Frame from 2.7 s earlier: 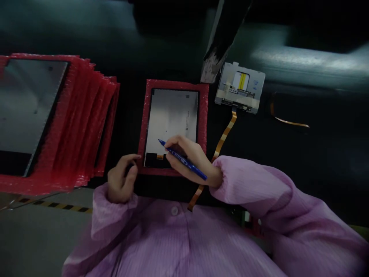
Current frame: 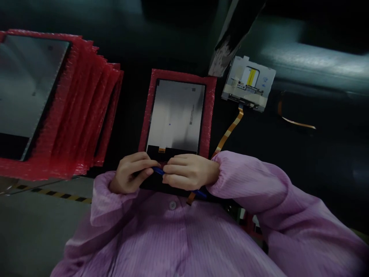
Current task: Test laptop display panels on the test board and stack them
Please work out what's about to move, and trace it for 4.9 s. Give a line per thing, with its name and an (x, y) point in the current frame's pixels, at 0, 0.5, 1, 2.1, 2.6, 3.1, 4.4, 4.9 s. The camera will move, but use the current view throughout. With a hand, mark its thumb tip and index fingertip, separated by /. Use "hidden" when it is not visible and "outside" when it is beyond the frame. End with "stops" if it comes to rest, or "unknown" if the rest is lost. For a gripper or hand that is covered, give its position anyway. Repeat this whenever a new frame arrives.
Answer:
blue pen: (179, 182) (185, 200) (108, 129) (113, 135) stops
display panel: (176, 122) (176, 122) (176, 122) (175, 127) (176, 154) (189, 144) (189, 139) (188, 135)
red bubble-wrap sleeve: (178, 121) (178, 121) (178, 121) (177, 127) (178, 154) (189, 145) (188, 139) (188, 139)
long gold ribbon cable: (220, 146) (220, 146) (220, 146) (232, 148) hidden hidden (218, 141) (215, 141)
left hand: (154, 169)/(162, 167) (161, 187)/(164, 189) (103, 156)/(108, 144) (162, 168)/(155, 147) (161, 195)/(157, 174) (168, 182)/(167, 162) (169, 179)/(172, 172) (170, 178)/(173, 169)
right hand: (166, 183)/(170, 179) (166, 200)/(177, 199) (161, 186)/(162, 176) (190, 188)/(193, 187) unknown

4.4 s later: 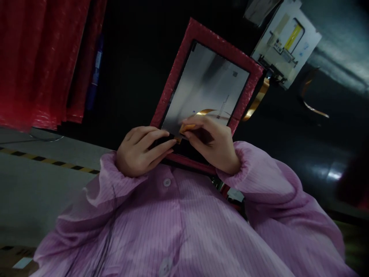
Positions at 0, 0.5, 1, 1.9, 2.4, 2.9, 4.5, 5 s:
display panel: (203, 104) (203, 98) (201, 94) (202, 93) (202, 94) (201, 95) (220, 122) (221, 112)
long gold ribbon cable: (231, 115) (227, 115) (231, 113) (226, 107) (226, 107) (225, 107) hidden (242, 116)
left hand: (169, 149)/(175, 142) (170, 148)/(178, 138) (171, 149)/(174, 140) (170, 150)/(170, 139) (170, 149)/(170, 139) (170, 150)/(169, 140) (186, 166)/(187, 134) (184, 162)/(184, 150)
right hand: (189, 133)/(181, 125) (189, 131)/(182, 121) (185, 133)/(186, 112) (179, 139)/(168, 125) stops

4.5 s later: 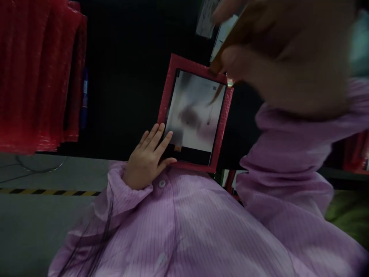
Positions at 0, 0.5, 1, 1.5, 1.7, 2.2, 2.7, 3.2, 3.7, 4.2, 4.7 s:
display panel: (194, 117) (193, 108) stops
long gold ribbon cable: hidden (211, 109) (207, 113) (207, 113) (207, 113) (207, 114) (207, 113) (207, 113) (206, 114) (211, 117) (208, 115)
left hand: (176, 161)/(171, 133) (174, 158)/(171, 147) (172, 158)/(173, 151) (172, 158)/(173, 151) (171, 157)/(173, 152) (173, 157)/(173, 152) (174, 157)/(174, 152) (174, 156)/(176, 151) (170, 156)/(177, 153) (170, 157)/(178, 155) (170, 159)/(175, 155)

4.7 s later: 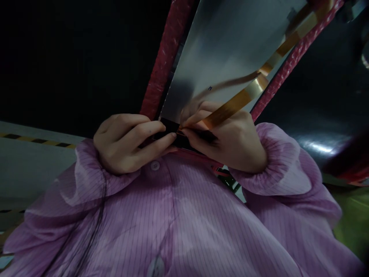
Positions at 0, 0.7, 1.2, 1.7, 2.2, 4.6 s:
long gold ribbon cable: (259, 82) (254, 82) (249, 81) (251, 79) (258, 71) (319, 53)
left hand: (166, 145)/(175, 142) (165, 142)/(177, 143) (164, 138)/(178, 137) (165, 139)/(182, 136) (173, 145)/(183, 138) unknown
right hand: (185, 129)/(183, 127) (188, 135)/(184, 126) (187, 136)/(180, 124) (188, 136)/(182, 126) (192, 137)/(187, 124) (158, 141)/(183, 87)

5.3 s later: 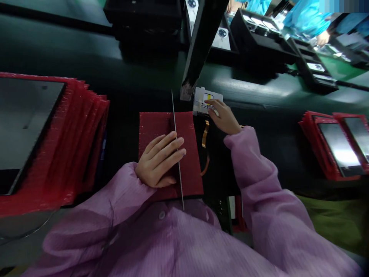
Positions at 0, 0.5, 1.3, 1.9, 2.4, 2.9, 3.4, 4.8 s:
display panel: (178, 146) (179, 147) (177, 147) (192, 143) (162, 133) (164, 133) (162, 131) (170, 134)
left hand: (175, 185)/(185, 152) (178, 184)/(188, 151) (179, 186)/(188, 152) (142, 128)/(147, 117) (124, 122)/(150, 114) (127, 125)/(161, 122) (125, 124)/(160, 121) (133, 125)/(162, 122)
right hand: (210, 110)/(204, 103) (199, 106)/(195, 103) (184, 106)/(180, 93) (197, 118)/(186, 96) unknown

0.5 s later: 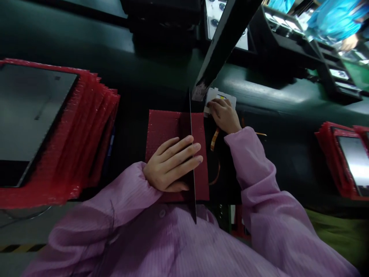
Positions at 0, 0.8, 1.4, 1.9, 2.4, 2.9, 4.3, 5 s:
display panel: (193, 152) (189, 152) (204, 148) (172, 133) (174, 134) (173, 132) (181, 136) (175, 136)
left hand: (189, 192)/(203, 158) (190, 196)/(201, 159) (153, 127)/(158, 116) (135, 120)/(162, 113) (137, 122)/(172, 123) (136, 121)/(172, 121) (143, 124)/(173, 122) (137, 123)/(164, 122)
right hand: (211, 108)/(206, 104) (202, 109)/(195, 94) (213, 123)/(202, 98) unknown

